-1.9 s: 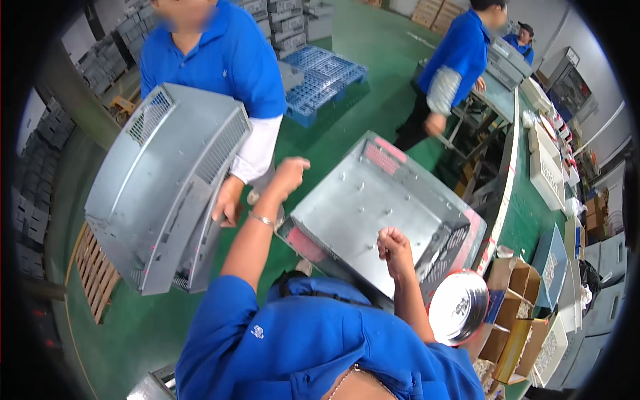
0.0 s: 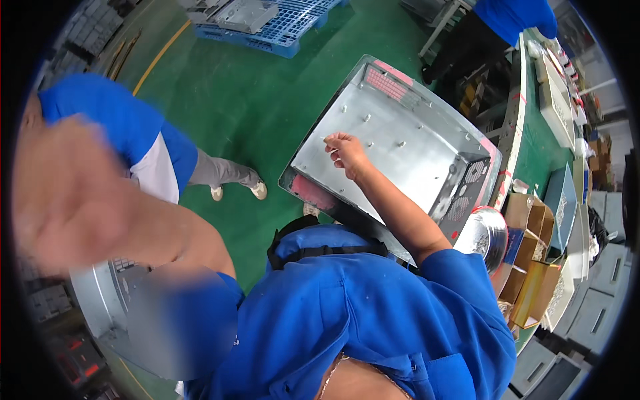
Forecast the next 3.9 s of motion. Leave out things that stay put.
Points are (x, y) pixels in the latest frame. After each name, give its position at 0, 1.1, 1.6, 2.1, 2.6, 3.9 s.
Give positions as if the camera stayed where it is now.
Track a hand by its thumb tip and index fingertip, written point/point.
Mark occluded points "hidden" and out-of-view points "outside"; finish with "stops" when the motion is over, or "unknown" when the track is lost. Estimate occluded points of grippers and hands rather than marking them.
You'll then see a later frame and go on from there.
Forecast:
handful of metal standoffs: hidden (282, 174) (280, 180) (290, 192) (301, 205) (283, 212)
right hand: (329, 139)/(331, 141) (322, 136)/(317, 148) (322, 132)/(319, 142) (322, 142)/(321, 145) (305, 197)/(306, 191) (323, 175)/(319, 172)

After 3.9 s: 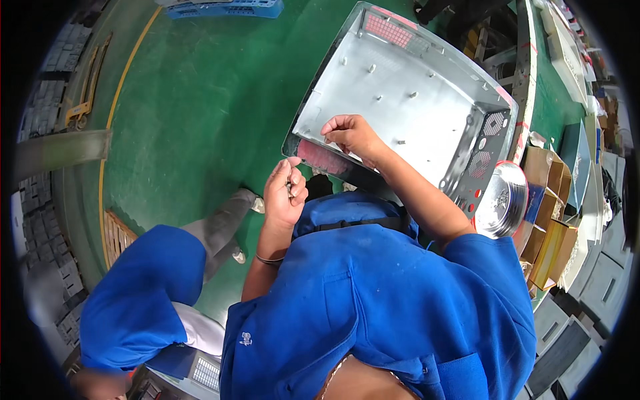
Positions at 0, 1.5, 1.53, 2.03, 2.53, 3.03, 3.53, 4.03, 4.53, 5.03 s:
handful of metal standoffs: (290, 187) (330, 147) (333, 145) (326, 145) (338, 150) (334, 147) (333, 154) (331, 162) (326, 168) (335, 183)
small metal standoff: hidden hidden hidden (386, 152) (386, 174) (386, 175) (384, 169) (382, 170) (385, 177) (385, 174)
left hand: (283, 161)/(295, 160) (328, 118)/(342, 115) (330, 116)/(346, 114) (331, 118)/(342, 116) (345, 124)/(356, 126) (338, 123)/(352, 125) (334, 135)/(346, 127) (336, 137)/(348, 132) (330, 145)/(345, 137) (344, 150)/(359, 141)
right hand: (328, 138)/(324, 136) (337, 134)/(341, 135) (341, 131)/(344, 132) (387, 152)/(386, 152) (388, 175)/(384, 171) (387, 174)/(385, 172) (383, 170)/(385, 170) (380, 170)/(382, 171) (384, 175)/(382, 174) (379, 164)/(383, 169)

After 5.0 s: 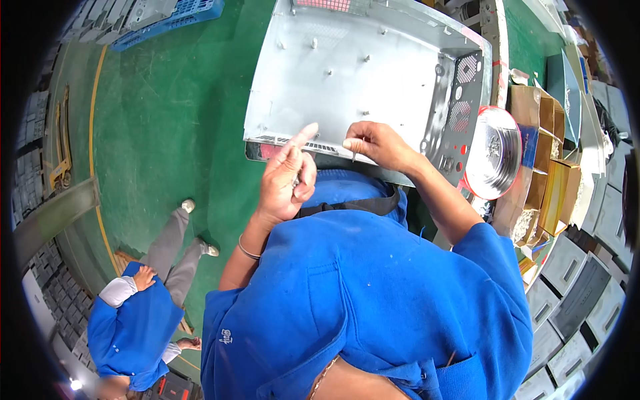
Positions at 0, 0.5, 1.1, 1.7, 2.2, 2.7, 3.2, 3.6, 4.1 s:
handful of metal standoffs: (297, 182) (335, 164) (329, 145) (332, 140) (334, 139) (346, 151) (363, 151) (363, 145) (353, 136)
small metal standoff: hidden (351, 133) (420, 139) (419, 171) stops
small metal standoff: hidden hidden hidden hidden hidden hidden (376, 128) (398, 118) (429, 135)
left hand: (296, 147)/(314, 129) (340, 127)/(358, 120) (334, 118)/(354, 123) (336, 116)/(354, 121) (338, 119)/(356, 120) (364, 120)/(379, 124) (388, 123)/(388, 106) (383, 116)/(383, 102) (360, 115)/(376, 123)
right hand: (343, 146)/(350, 149) (363, 127)/(355, 132) (422, 139)/(416, 132) (426, 170)/(420, 168) (420, 173)/(418, 171) (413, 153)/(415, 154) (382, 129)/(373, 128) (408, 110)/(401, 114) (438, 130)/(432, 129)

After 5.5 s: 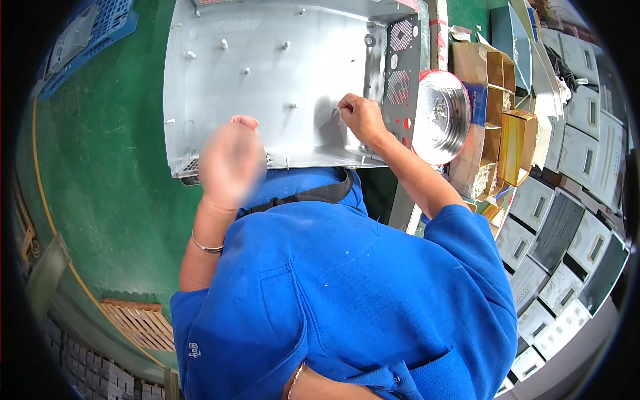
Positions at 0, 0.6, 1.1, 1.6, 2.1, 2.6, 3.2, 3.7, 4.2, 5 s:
handful of metal standoffs: hidden hidden (245, 148) (253, 141) (256, 129) (252, 125) (243, 130) (242, 129) (244, 130) (244, 124)
small metal standoff: hidden hidden hidden hidden hidden (337, 76) hidden hidden hidden (373, 87)
right hand: (345, 108)/(341, 107) (339, 109)/(345, 111) (337, 108)/(345, 109) (332, 106)/(346, 107) (273, 144)/(270, 131) (338, 87)/(337, 82) (384, 89)/(382, 88) (382, 90)/(382, 89) (376, 84)/(382, 90) (374, 87)/(380, 88)

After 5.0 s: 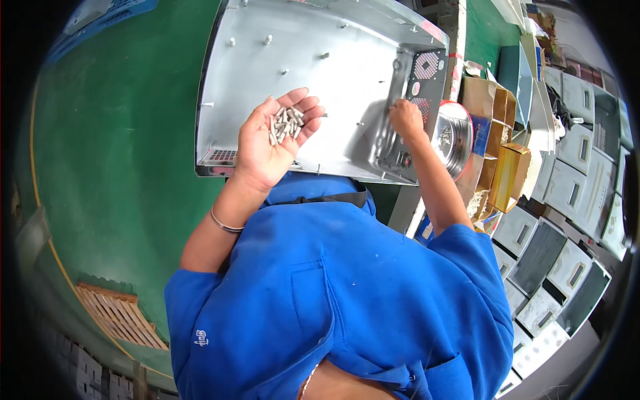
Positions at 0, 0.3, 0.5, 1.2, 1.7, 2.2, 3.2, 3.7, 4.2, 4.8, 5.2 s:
handful of metal standoffs: (286, 124) (287, 124) (285, 124) (272, 152) (193, 216) (198, 217) (201, 212) (204, 204) (207, 195) (211, 190) (225, 173)
left hand: (270, 100)/(303, 93) (262, 99)/(301, 87) (257, 98)/(298, 88) (253, 128)/(284, 118) (171, 205)/(177, 193) (177, 209)/(181, 196) (180, 205)/(186, 192) (179, 194)/(193, 175) (174, 192)/(196, 159) (173, 188)/(199, 150) (175, 171)/(218, 131)
right hand: (391, 108)/(396, 110) (389, 102)/(396, 105) (347, 104)/(346, 99) (294, 130)/(293, 128) (227, 136)/(223, 133) (220, 133)/(215, 135) (215, 143)/(218, 134) (223, 145)/(217, 140) (222, 141)/(223, 137) (227, 132)/(223, 129) (231, 142)/(225, 141)

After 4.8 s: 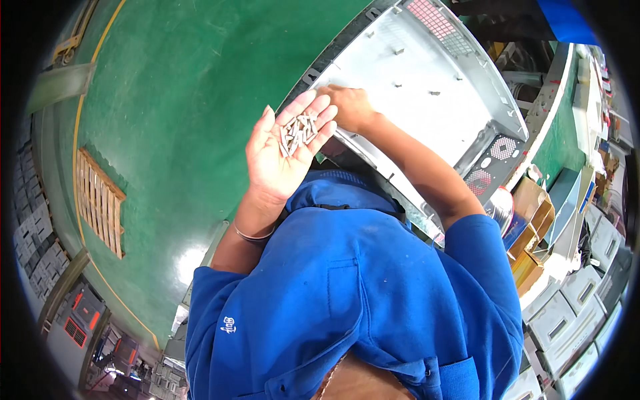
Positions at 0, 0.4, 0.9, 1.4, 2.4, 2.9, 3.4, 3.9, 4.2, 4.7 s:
handful of metal standoffs: (298, 133) (322, 127) (342, 122) (347, 125) (316, 121) (304, 120) (306, 120) (307, 121) (319, 118) (368, 107)
left hand: (266, 107)/(310, 94) (281, 94)/(338, 90) (307, 83)/(365, 87) (319, 85)/(371, 92) unknown
right hand: (325, 101)/(322, 97) (347, 106)/(343, 101) (369, 119)/(368, 108) (368, 124)/(372, 118) (362, 138)/(356, 127) (359, 138)/(354, 128) (351, 137)/(352, 128) (356, 140)/(357, 136) (358, 138)/(359, 131) (369, 129)/(370, 116)

